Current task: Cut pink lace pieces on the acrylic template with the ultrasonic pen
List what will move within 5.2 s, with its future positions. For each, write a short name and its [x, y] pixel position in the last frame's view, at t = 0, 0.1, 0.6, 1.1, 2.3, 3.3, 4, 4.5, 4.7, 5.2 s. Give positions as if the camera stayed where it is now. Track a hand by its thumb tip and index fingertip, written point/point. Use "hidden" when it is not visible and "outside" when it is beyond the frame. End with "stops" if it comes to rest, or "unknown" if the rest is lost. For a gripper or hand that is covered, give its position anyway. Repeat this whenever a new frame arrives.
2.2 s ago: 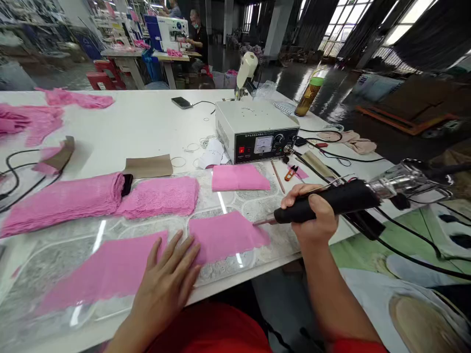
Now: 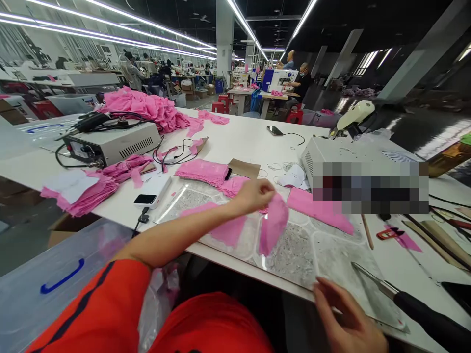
pink lined lace piece: [273, 224] [259, 217] [227, 212] [214, 223] [202, 171] hidden hidden hidden hidden hidden
pink lined lace piece: [221, 226] [221, 226] [221, 226] [214, 227] [202, 173] hidden hidden hidden hidden hidden
sheer pink lace piece: hidden hidden hidden hidden hidden [240, 189] [217, 219] stops
left hand: [271, 196]/[275, 199] [249, 190]/[250, 191] [207, 192]/[206, 193] [182, 218]/[187, 215] [183, 169]/[185, 171] [237, 182]/[236, 181] [203, 196]/[205, 197] [229, 187]/[230, 183] stops
right hand: [300, 285]/[302, 275] [278, 269]/[281, 260] [246, 237]/[243, 238] [236, 246]/[230, 243] [229, 176]/[227, 177] [247, 196]/[247, 191] [234, 200]/[232, 201] [234, 192]/[232, 193] [232, 190]/[232, 191] [232, 187]/[233, 194]

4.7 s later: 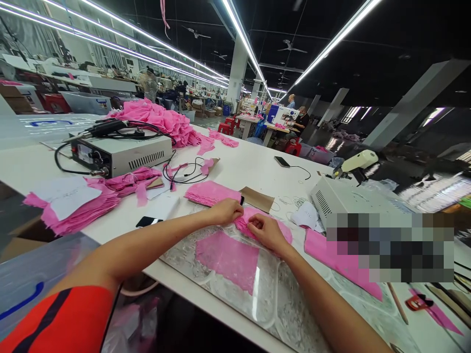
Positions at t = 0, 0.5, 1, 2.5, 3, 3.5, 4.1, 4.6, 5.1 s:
sheer pink lace piece: [247, 222] [246, 222] [248, 221] [322, 304] stops
plain pink fabric piece: hidden hidden hidden hidden [345, 250] [341, 249] [334, 247] [339, 306] [338, 312]
plain pink fabric piece: hidden hidden hidden hidden [337, 248] [333, 248] [327, 246] [327, 301] [326, 306]
right hand: [248, 224]/[247, 224] [249, 220]/[248, 228] [248, 217]/[248, 222] [376, 341]/[378, 352] [362, 266]/[356, 269] [358, 263]/[351, 266] [341, 255]/[335, 251] [360, 338]/[344, 328] [360, 352]/[347, 331]

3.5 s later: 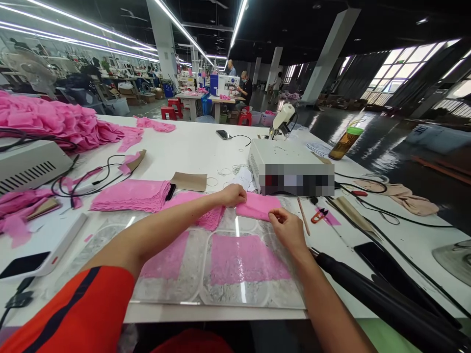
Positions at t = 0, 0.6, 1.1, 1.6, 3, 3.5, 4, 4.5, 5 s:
plain pink fabric piece: [258, 206] [251, 207] [239, 262] [239, 267] [218, 278] stops
plain pink fabric piece: [258, 206] [253, 206] [245, 256] [246, 260] [249, 254] [196, 233] [174, 258] [174, 255] [170, 257]
left hand: [249, 203]/[249, 198] [250, 202]/[249, 200] [221, 266]/[220, 275] [219, 269]/[220, 278] [227, 265]/[227, 268] [180, 238]/[183, 246] [144, 245]/[141, 253] [130, 256]/[144, 245] [127, 257]/[145, 243]
right hand: [271, 213]/[269, 216] [263, 210]/[259, 208] [267, 274]/[257, 272] [266, 285]/[257, 274] [255, 265]/[254, 260] [187, 231]/[180, 235] [178, 239]/[178, 241] [189, 251]/[185, 249] [183, 266]/[177, 267]

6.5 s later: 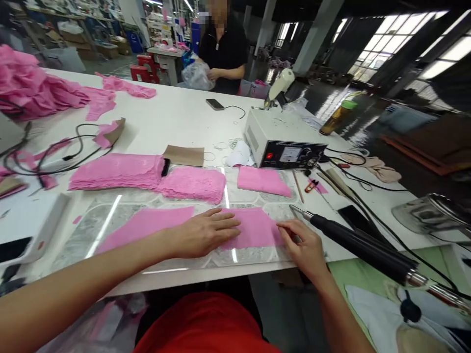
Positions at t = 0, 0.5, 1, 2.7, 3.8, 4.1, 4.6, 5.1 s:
black ultrasonic cutting pen: [368, 249] [368, 249] [368, 249] hidden [416, 268] [417, 267] stops
plain pink fabric piece: [252, 227] [262, 227] [260, 225] [253, 228] stops
left hand: [226, 241]/[241, 235] [254, 236]/[266, 227] [254, 233]/[266, 222] [268, 243]/[281, 234] stops
right hand: [281, 229]/[276, 227] [298, 238]/[294, 232] [293, 232]/[289, 230] unknown

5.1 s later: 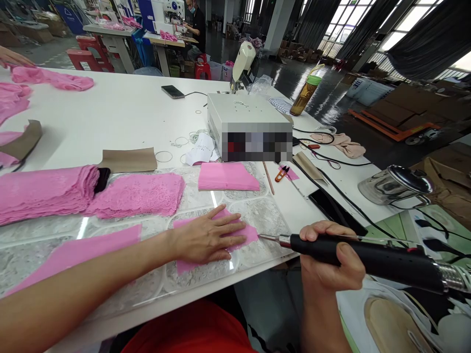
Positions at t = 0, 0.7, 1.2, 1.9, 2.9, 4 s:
black ultrasonic cutting pen: [372, 260] [378, 260] [348, 265] [340, 264] [259, 289] [249, 285]
left hand: [231, 257]/[247, 241] [231, 261]/[248, 240] [186, 263]/[210, 253] unknown
right hand: [339, 247]/[328, 235] [345, 246]/[334, 235] [342, 262]/[332, 246] [323, 256]/[315, 239] [247, 283]/[236, 264] [234, 282]/[222, 267]

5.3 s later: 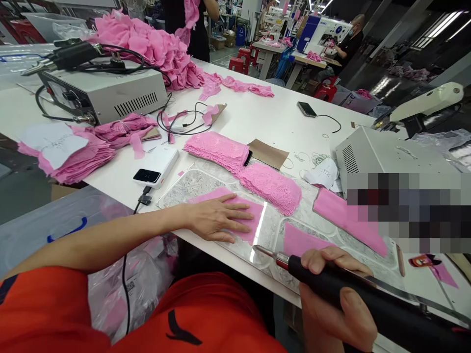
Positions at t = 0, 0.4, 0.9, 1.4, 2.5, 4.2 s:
black ultrasonic cutting pen: [379, 308] [376, 299] [370, 294] [368, 293] [335, 268] [340, 277]
left hand: [233, 244]/[252, 235] [233, 245]/[250, 232] [232, 246]/[249, 233] [229, 230]/[246, 218] [204, 222]/[213, 218] [217, 215]/[228, 215]
right hand: [345, 289]/[338, 266] [341, 281]/[335, 259] [332, 275]/[326, 262] [330, 269]/[328, 253] [323, 264]/[334, 270] [333, 272]/[336, 262]

